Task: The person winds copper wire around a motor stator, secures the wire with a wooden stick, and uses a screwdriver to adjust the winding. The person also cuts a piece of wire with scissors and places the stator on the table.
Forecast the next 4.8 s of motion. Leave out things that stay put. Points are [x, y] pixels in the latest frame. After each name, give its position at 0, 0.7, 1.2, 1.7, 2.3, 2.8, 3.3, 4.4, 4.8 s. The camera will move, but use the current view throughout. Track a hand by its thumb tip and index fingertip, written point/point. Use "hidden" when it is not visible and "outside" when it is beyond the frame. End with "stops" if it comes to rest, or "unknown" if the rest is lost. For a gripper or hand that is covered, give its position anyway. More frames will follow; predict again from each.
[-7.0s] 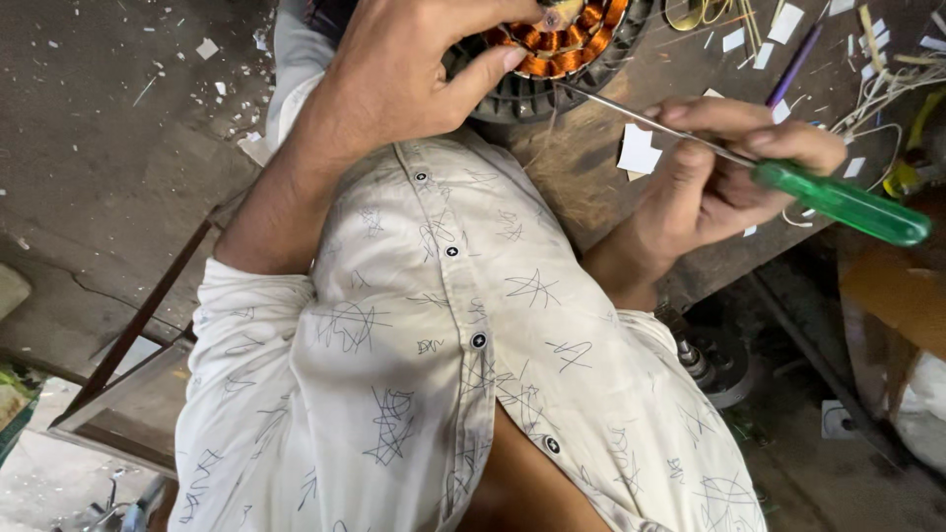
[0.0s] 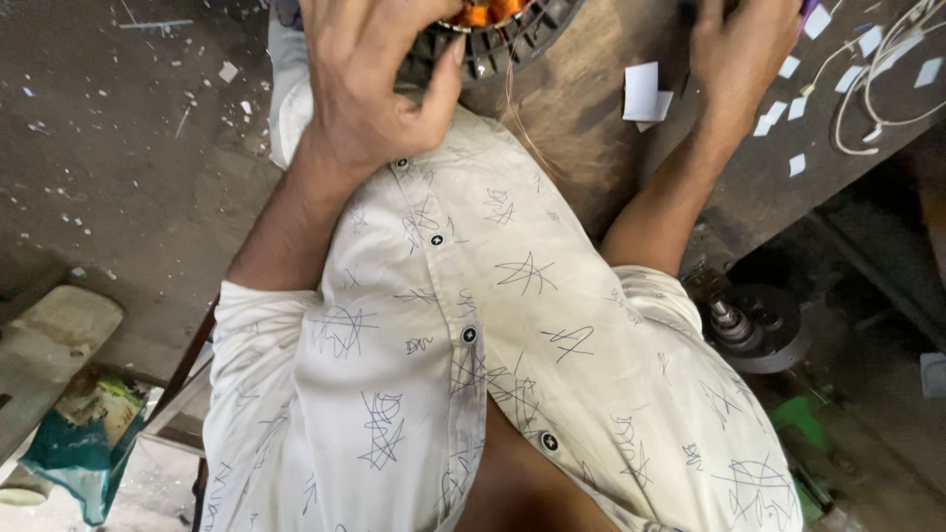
thin cream stick-like sleeve: hidden hidden hidden hidden [669, 100] [683, 173] [677, 183] [662, 180] [666, 146]
copper-wound motor stator: [485, 9] outside outside stops
thin copper wire lead: [516, 115] [580, 108] [518, 30] [565, 102] [589, 148] [591, 187] [595, 188] [586, 148] [583, 133]
left hand: [450, 50]/[446, 3] [452, 54]/[454, 24] [487, 50]/[509, 33] [546, 101]/[541, 88] [549, 155]/[550, 146] [531, 185]/[552, 181] [546, 184]/[562, 184] [547, 172]/[560, 152] [536, 133]/[548, 125]
right hand: outside [523, 54]/[505, 31] unknown

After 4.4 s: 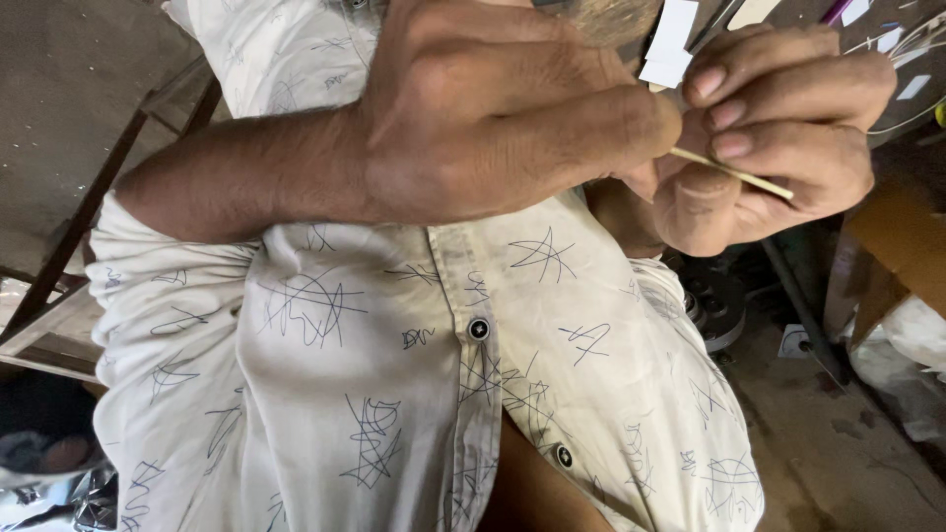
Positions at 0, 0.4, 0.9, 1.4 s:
thin cream stick-like sleeve: [732, 171] [756, 134] [718, 50] [610, 30]
thin copper wire lead: [677, 120] [677, 100] [805, 83] [595, 109]
left hand: [631, 148]/[656, 124] [615, 85]/[636, 78] [593, 17]/outside [568, 44]/[596, 29]
right hand: [701, 187]/[722, 142] [734, 165]/[755, 116] [692, 56]/[711, 30] [646, 128]/[614, 129]

